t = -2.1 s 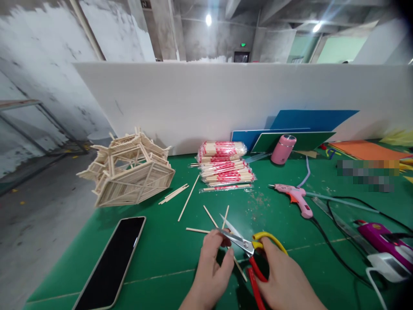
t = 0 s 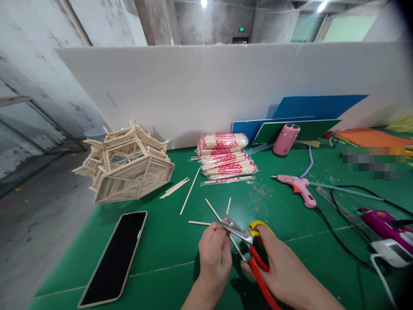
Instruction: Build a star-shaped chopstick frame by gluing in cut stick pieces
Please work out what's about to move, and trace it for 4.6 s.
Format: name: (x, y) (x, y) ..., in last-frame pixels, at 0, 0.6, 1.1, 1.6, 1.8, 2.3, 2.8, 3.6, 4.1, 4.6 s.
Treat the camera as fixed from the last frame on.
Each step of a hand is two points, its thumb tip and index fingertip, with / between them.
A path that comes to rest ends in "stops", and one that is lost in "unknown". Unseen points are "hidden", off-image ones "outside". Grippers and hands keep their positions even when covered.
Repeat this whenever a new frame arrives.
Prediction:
scissors with red and yellow handles: (250, 241) (252, 244) (244, 242) (242, 248) (242, 249) (244, 251) (246, 253) (247, 254) (251, 244) (255, 240)
left hand: (227, 233)/(236, 233) (227, 234)/(235, 236) (225, 226)/(229, 239) (225, 226)/(228, 242) (225, 226)/(228, 243) (226, 228)/(229, 245) (229, 230)/(230, 248) (230, 230)/(230, 249) (233, 231)/(233, 241) (230, 233)/(238, 234)
right hand: (250, 263)/(252, 237) (254, 260)/(253, 250) (249, 260)/(251, 247) (246, 267)/(249, 254) (245, 267)/(249, 255) (246, 269)/(251, 257) (248, 272)/(252, 259) (249, 272)/(254, 260) (254, 261)/(255, 248) (253, 263)/(254, 236)

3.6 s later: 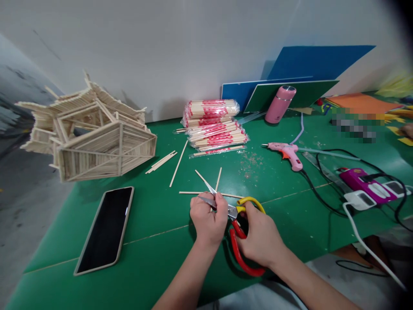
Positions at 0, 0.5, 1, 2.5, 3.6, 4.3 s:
scissors with red and yellow handles: (236, 214) (239, 206) (243, 202) (248, 210) (248, 213) (234, 207)
shortened wooden chopstick: (211, 207) (210, 207) hidden (222, 199) hidden hidden
left hand: (218, 195)/(219, 212) (220, 195)/(222, 205) (218, 197)/(226, 198) (221, 202)/(231, 206) (224, 208)/(234, 215) (214, 193)/(220, 208)
right hand: (236, 228)/(242, 218) (242, 219)/(243, 209) (241, 220)/(242, 198) (252, 224)/(250, 215) (254, 230)/(248, 213) (236, 219)/(240, 208)

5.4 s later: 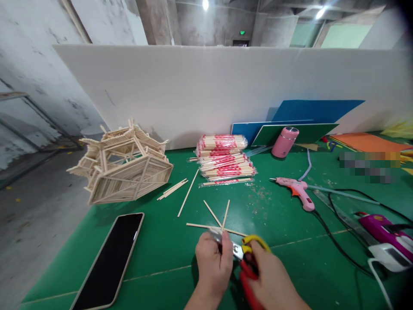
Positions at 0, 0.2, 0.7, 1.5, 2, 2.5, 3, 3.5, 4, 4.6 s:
scissors with red and yellow handles: (242, 253) (241, 254) (244, 240) (265, 216) (274, 215) (281, 222) stops
tiny cut chopstick piece: hidden hidden hidden (224, 234) (226, 248) (228, 244) (226, 240) (225, 235) stops
left hand: (226, 237)/(229, 258) (227, 238)/(228, 257) (224, 224)/(226, 234) (229, 235)/(228, 246) (224, 250)/(226, 254) (226, 248)/(226, 255) (226, 258)/(224, 266) (201, 244)/(201, 241) (224, 255)/(220, 262) (222, 245)/(222, 246)
right hand: (248, 273)/(244, 257) (249, 271)/(244, 257) (253, 248)/(253, 241) (267, 226)/(271, 218) (270, 224)/(271, 211) (234, 244)/(228, 241) (233, 249)/(232, 254) (229, 237)/(226, 239) (234, 236)/(230, 237) (229, 235)/(224, 232)

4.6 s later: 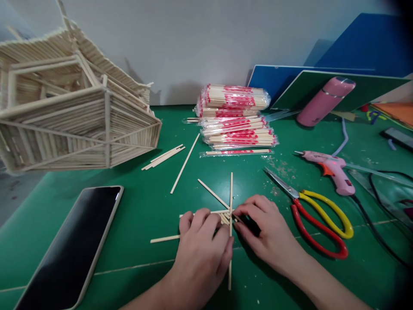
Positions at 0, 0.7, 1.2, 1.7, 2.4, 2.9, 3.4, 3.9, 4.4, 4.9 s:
left hand: (231, 236)/(231, 235) (238, 245)/(236, 233) (237, 242)/(235, 233) (238, 240)/(237, 232) (238, 241)/(239, 229) (240, 240)/(240, 227) stops
right hand: (241, 222)/(234, 217) (243, 223)/(235, 223) (244, 221)/(235, 221) (247, 224)/(237, 222) (244, 219)/(237, 221) (248, 222)/(243, 216) stops

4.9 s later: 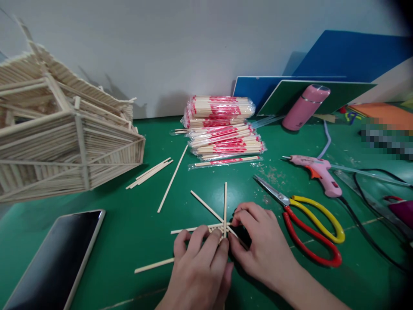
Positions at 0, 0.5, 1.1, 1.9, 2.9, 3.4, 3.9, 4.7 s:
pink hot glue gun: (319, 169) (319, 169) (319, 169) (319, 169) (319, 169) (319, 168) (322, 166) (297, 233)
tiny cut chopstick piece: hidden (227, 227) (238, 250) outside (253, 286) (234, 268) (236, 265) (244, 275)
left hand: (232, 260)/(233, 242) (232, 260)/(231, 243) (229, 262)/(230, 246) outside (253, 298)/(260, 297) (232, 278)/(239, 283) (233, 270)/(241, 272) (237, 285)/(249, 286)
right hand: (235, 233)/(235, 231) (237, 242)/(227, 237) (237, 243)/(227, 240) outside outside/(260, 297) (328, 187)/(336, 171) (325, 177)/(331, 170) (307, 270)/(291, 258)

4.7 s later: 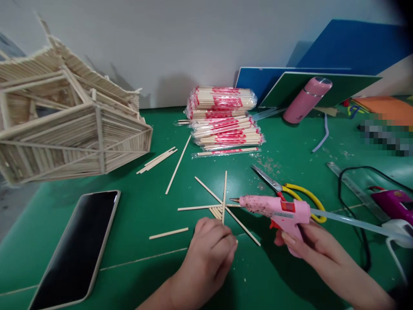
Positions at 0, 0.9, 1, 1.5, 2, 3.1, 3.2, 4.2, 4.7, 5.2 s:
pink hot glue gun: (284, 214) (274, 220) (275, 220) (274, 221) (274, 223) (274, 223) (274, 223) (274, 227) (275, 226) (278, 223)
right hand: (287, 237)/(276, 230) (276, 243)/(263, 226) (276, 243)/(264, 228) (277, 247)/(266, 231) (277, 249)/(265, 224) (277, 250)/(264, 223) (276, 249)/(264, 222) (278, 255)/(268, 238) (279, 254)/(268, 235) (280, 250)/(270, 238)

